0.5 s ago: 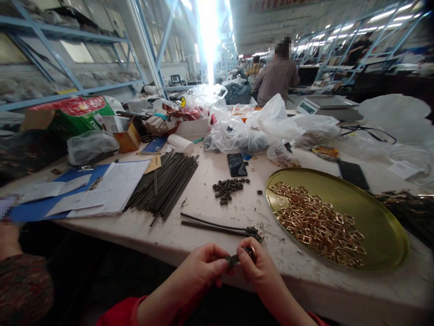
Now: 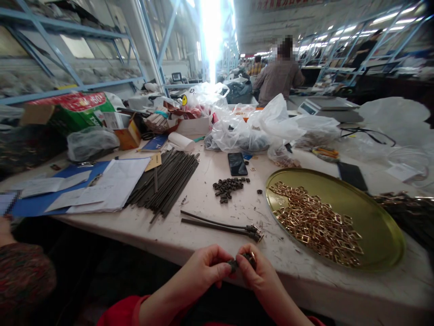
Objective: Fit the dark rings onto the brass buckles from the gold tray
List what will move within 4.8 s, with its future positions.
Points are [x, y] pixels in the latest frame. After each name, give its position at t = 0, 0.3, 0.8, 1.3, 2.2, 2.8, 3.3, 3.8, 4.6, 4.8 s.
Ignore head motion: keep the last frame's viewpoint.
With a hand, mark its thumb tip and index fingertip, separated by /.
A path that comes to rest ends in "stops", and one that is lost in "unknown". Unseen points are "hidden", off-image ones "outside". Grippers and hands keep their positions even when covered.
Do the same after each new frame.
dark strap with brass buckle: [233, 265] [232, 274] [235, 288] [237, 283] [236, 255] [227, 236] [223, 227] [231, 227] hidden hidden
dark leather strap: hidden hidden hidden hidden hidden hidden [191, 183] [211, 222] [221, 234] [222, 243]
small dark ring: hidden hidden hidden hidden hidden hidden hidden [250, 180] [252, 208] [254, 215]
left hand: [232, 269]/[232, 267] [234, 274]/[229, 273] [238, 287]/[234, 303] [236, 282]/[235, 297] [232, 253]/[232, 265] [197, 190]/[197, 193] [193, 185]/[196, 181] [214, 228]/[221, 224] [226, 233]/[234, 230] [225, 245]/[236, 236]
right hand: [237, 254]/[240, 262] [236, 263]/[238, 272] [237, 277]/[241, 282] [239, 277]/[240, 280] [240, 257]/[234, 253] unknown

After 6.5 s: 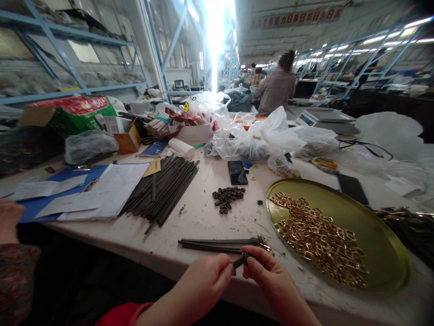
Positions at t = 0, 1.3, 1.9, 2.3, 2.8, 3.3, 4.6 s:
dark leather strap: [235, 265] [235, 234] [218, 249] [224, 260] [222, 257] [221, 257] [219, 271]
brass buckle: hidden hidden [238, 253] [236, 262] [236, 260] [234, 260] [230, 271]
left hand: [234, 267]/[234, 286] [234, 233]/[233, 248] [234, 251]/[231, 259] [232, 262]/[236, 262] [234, 260]/[232, 266] [230, 261]/[229, 267] [228, 274]/[232, 275]
right hand: [248, 260]/[242, 252] [275, 202]/[274, 203] [245, 254]/[241, 249] [240, 260]/[241, 261] [233, 260]/[235, 256] [230, 262]/[228, 256] [233, 271]/[227, 262]

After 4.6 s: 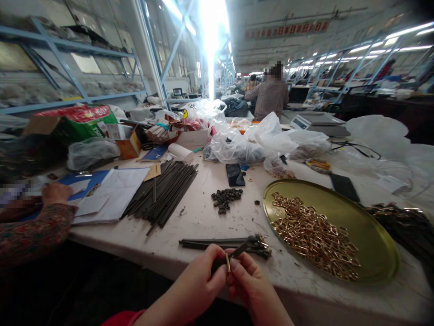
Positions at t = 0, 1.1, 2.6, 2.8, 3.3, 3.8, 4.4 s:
dark leather strap: [218, 264] [215, 275] [224, 272] [224, 275] [224, 246] [217, 232] [224, 240]
brass buckle: [228, 264] [227, 277] [234, 267] [235, 270] [229, 245] [223, 229] [232, 235]
small dark ring: hidden hidden hidden hidden hidden [238, 195] [240, 232]
left hand: [226, 267]/[230, 268] [228, 277]/[225, 282] [227, 272]/[229, 280] [228, 279]/[232, 255] [231, 243]/[230, 251] [225, 228]/[221, 239] [232, 237]/[232, 247]
right hand: [230, 262]/[225, 256] [232, 292]/[229, 289] [243, 273]/[237, 276] [241, 269]/[239, 275] [229, 231]/[229, 235] [241, 198]/[236, 197] [236, 235]/[243, 230]

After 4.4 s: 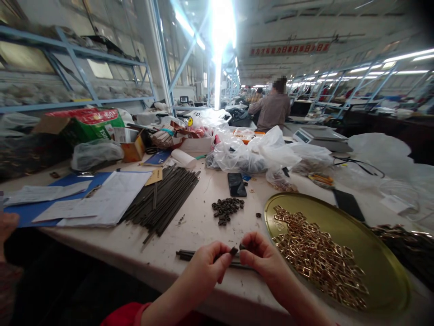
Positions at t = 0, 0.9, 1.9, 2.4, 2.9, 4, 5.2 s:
dark leather strap: [225, 255] [224, 261] [229, 293] [225, 289] [228, 296] [238, 304] [216, 258]
brass buckle: [234, 251] hidden [235, 278] [244, 282] [246, 288] [248, 302] [255, 256]
small dark ring: [242, 248] [232, 260] [233, 283] [234, 285] [234, 292] [241, 303] hidden
left hand: [233, 253]/[233, 264] [229, 265]/[232, 269] [231, 280]/[232, 253] [229, 295]/[235, 280] [230, 310]/[235, 282] [239, 307]/[241, 319] [187, 203]/[186, 204]
right hand: [239, 252]/[245, 247] [231, 261]/[226, 262] [237, 285]/[226, 270] [237, 282]/[237, 277] [236, 283]/[237, 290] [245, 304]/[233, 295] [250, 256]/[253, 240]

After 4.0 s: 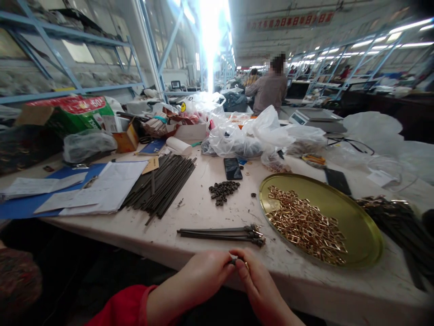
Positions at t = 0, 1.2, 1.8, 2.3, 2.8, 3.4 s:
dark leather strap: [232, 263] [213, 231] [216, 229] hidden hidden hidden
brass buckle: [242, 263] [249, 228] [250, 231] [250, 231] [250, 231] hidden
dark leather strap: hidden [178, 190] [216, 230] [211, 218] [221, 234] [217, 252]
small dark ring: hidden hidden hidden [238, 183] [247, 209] [238, 223]
left hand: [233, 264]/[235, 274] [184, 186]/[183, 187] [219, 233]/[223, 236] [215, 215]/[220, 214] [225, 231]/[232, 231] [225, 245]/[233, 241]
right hand: [238, 262]/[228, 257] [244, 228]/[247, 214] [235, 198]/[232, 204] [239, 182]/[238, 183] [248, 207]/[249, 209] [238, 221]/[236, 222]

